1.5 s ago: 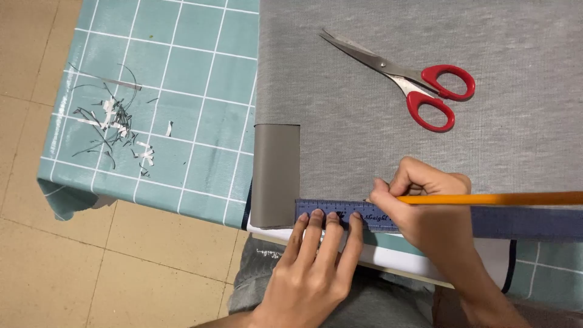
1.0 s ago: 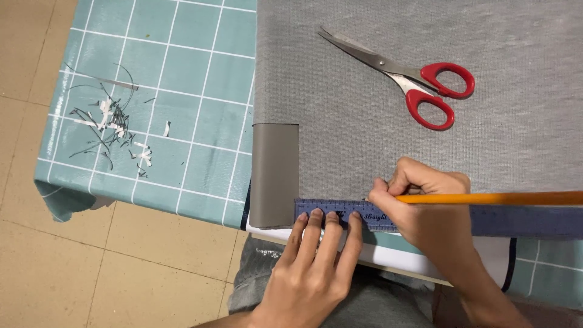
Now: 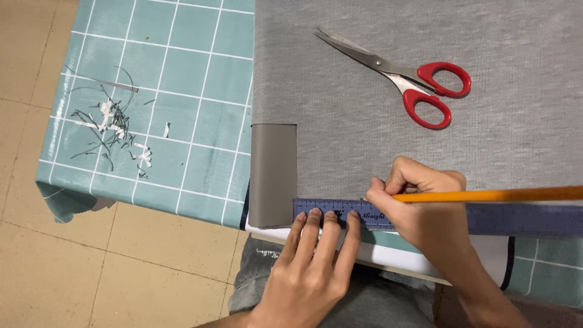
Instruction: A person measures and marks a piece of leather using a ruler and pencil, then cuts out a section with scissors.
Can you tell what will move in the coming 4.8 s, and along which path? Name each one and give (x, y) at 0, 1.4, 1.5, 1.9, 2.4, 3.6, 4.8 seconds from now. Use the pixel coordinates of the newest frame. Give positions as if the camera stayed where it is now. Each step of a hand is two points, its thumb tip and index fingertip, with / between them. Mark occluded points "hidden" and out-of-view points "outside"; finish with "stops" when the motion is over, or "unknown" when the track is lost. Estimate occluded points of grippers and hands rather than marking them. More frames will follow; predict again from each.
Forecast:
orange pencil: (486, 195) (490, 198) (489, 197) (490, 197) (499, 200) (516, 200) (526, 200)
right hand: (375, 182)/(404, 206) (392, 181)/(424, 207) (394, 182)/(427, 205) (396, 182)/(427, 205) (410, 185)/(443, 207) (436, 186)/(465, 206) (440, 185)/(475, 208)

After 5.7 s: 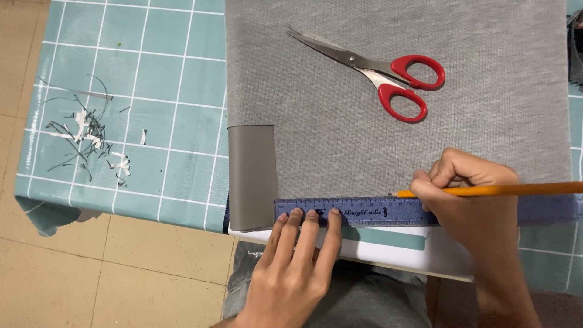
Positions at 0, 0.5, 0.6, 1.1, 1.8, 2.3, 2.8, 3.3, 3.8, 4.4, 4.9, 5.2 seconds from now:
blue transparent ruler: (428, 210) (428, 211) (429, 211) (429, 211) (429, 211) (429, 211) (426, 211) (425, 211) (431, 213) (433, 215) (495, 147) (490, 139)
orange pencil: (503, 190) (503, 189) (504, 188) (506, 189) (505, 189) (474, 194) (461, 191) (464, 207) (514, 262) (499, 252) (577, 238) (561, 230)
left hand: (317, 229)/(334, 215) (318, 231)/(334, 215) (317, 229)/(334, 216) (318, 229)/(335, 217) (317, 229)/(334, 216) (320, 234)/(334, 216) (320, 236)/(333, 214) (318, 239)/(332, 215) (310, 226)/(332, 216) (305, 217)/(331, 215) (261, 195)/(275, 192) (254, 214)/(263, 207)
right hand: (420, 176)/(451, 201) (420, 177)/(449, 202) (422, 177)/(450, 201) (423, 177)/(450, 201) (419, 178)/(449, 199) (374, 178)/(402, 205) (364, 178)/(395, 201) (366, 171)/(391, 194) (478, 219)/(447, 202) (439, 228)/(450, 232) (506, 182)/(553, 193) (498, 169)/(540, 175)

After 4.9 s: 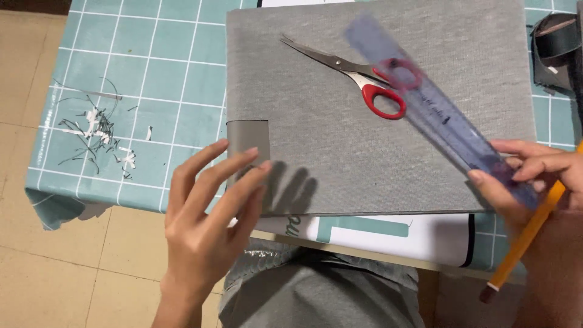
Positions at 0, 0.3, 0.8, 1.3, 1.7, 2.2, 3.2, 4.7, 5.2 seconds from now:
blue transparent ruler: (466, 138) (463, 132) (456, 111) (451, 67) (447, 80) (416, 139) (405, 124) (406, 133) (407, 152)
orange pencil: (539, 216) (526, 210) (500, 150) (459, 72) (493, 92) (447, 159) (449, 161) (455, 166) (459, 184)
red-handled scissors: (354, 70) (354, 70) (354, 70) (395, 40) (434, 25) stops
left hand: (256, 174)/(268, 170) (250, 196)/(258, 188) (244, 184)/(251, 175) (256, 204)/(264, 197) (252, 199)/(262, 190) (292, 180)/(289, 151) (334, 191)/(304, 138) (314, 185)/(294, 151) (275, 183)/(280, 157)
right hand: (478, 170)/(517, 176) (470, 159)/(506, 162) (433, 136)/(501, 127) (420, 82)/(461, 62) (446, 111)/(472, 82) (408, 152)/(430, 156) (427, 136)/(424, 140) (424, 146)/(421, 140) (427, 167)/(433, 160)

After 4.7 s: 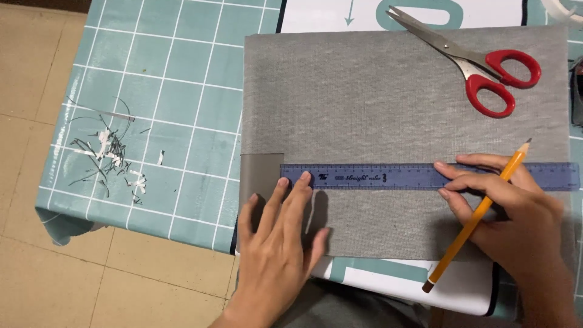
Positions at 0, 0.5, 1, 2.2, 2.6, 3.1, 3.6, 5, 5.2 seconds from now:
blue transparent ruler: (428, 177) (428, 198) (427, 212) (425, 213) (426, 212) (427, 213) (426, 214) stops
orange pencil: (479, 213) (483, 234) (488, 241) (481, 245) (479, 245) (481, 247) (481, 248) (477, 260) (480, 257)
left hand: (326, 224)/(308, 191) (285, 221)/(293, 199) (294, 241)/(286, 222) (295, 242)/(275, 233) (295, 241)/(277, 232) (295, 241)/(280, 231) (296, 241)/(284, 228) (309, 255)/(299, 229) (310, 271)/(296, 218)
right hand: (445, 187)/(443, 182) (448, 211)/(455, 204) (448, 219)/(454, 217) (445, 222)/(454, 221) (443, 222)/(454, 216) (447, 218)/(454, 223) (446, 217)/(455, 223) (430, 257)/(444, 228) (445, 239)/(451, 229)

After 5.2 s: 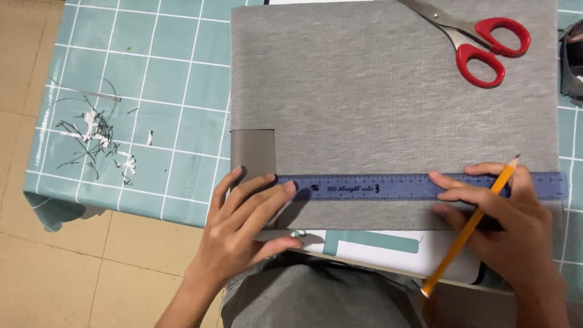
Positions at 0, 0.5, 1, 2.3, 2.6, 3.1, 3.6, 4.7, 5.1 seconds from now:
blue transparent ruler: (420, 186) (465, 165) (473, 165) (349, 184) (347, 193) (349, 191) (354, 191) (360, 189) (359, 187)
orange pencil: (472, 224) (522, 213) (507, 203) (363, 252) (455, 250) (532, 221) (521, 205) (518, 209) (516, 208)
left hand: (305, 240)/(290, 189) (299, 239)/(295, 218) (278, 221)/(275, 211) (352, 184)/(334, 132) (348, 185)/(354, 136) (355, 194)/(357, 109) (361, 201)/(358, 113) (365, 201)/(362, 116) (365, 202)/(365, 116)
right hand: (438, 209)/(444, 198) (505, 174)/(525, 186) (473, 181)/(499, 192) (349, 222)/(359, 211) (431, 205)/(426, 198) (445, 169)/(450, 160) (429, 156)/(441, 162) stops

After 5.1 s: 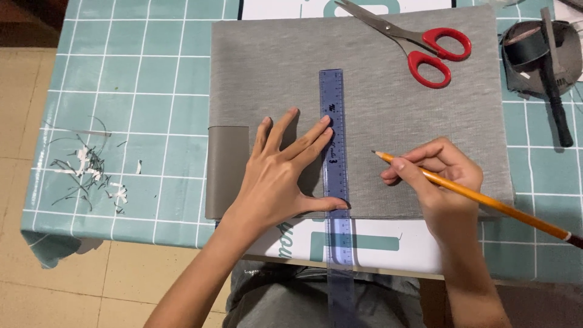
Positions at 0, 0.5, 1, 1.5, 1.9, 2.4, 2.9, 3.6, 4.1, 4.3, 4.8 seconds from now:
orange pencil: (475, 196) (470, 193) (461, 188) (459, 186) (457, 186) (445, 188) (448, 188) stops
right hand: (395, 161)/(404, 165) (395, 159)/(406, 167) (397, 159)/(405, 164) (396, 159)/(406, 164) (396, 158)/(406, 163) (388, 167)/(398, 185) (387, 169)/(402, 195) (389, 163)/(408, 190) stops

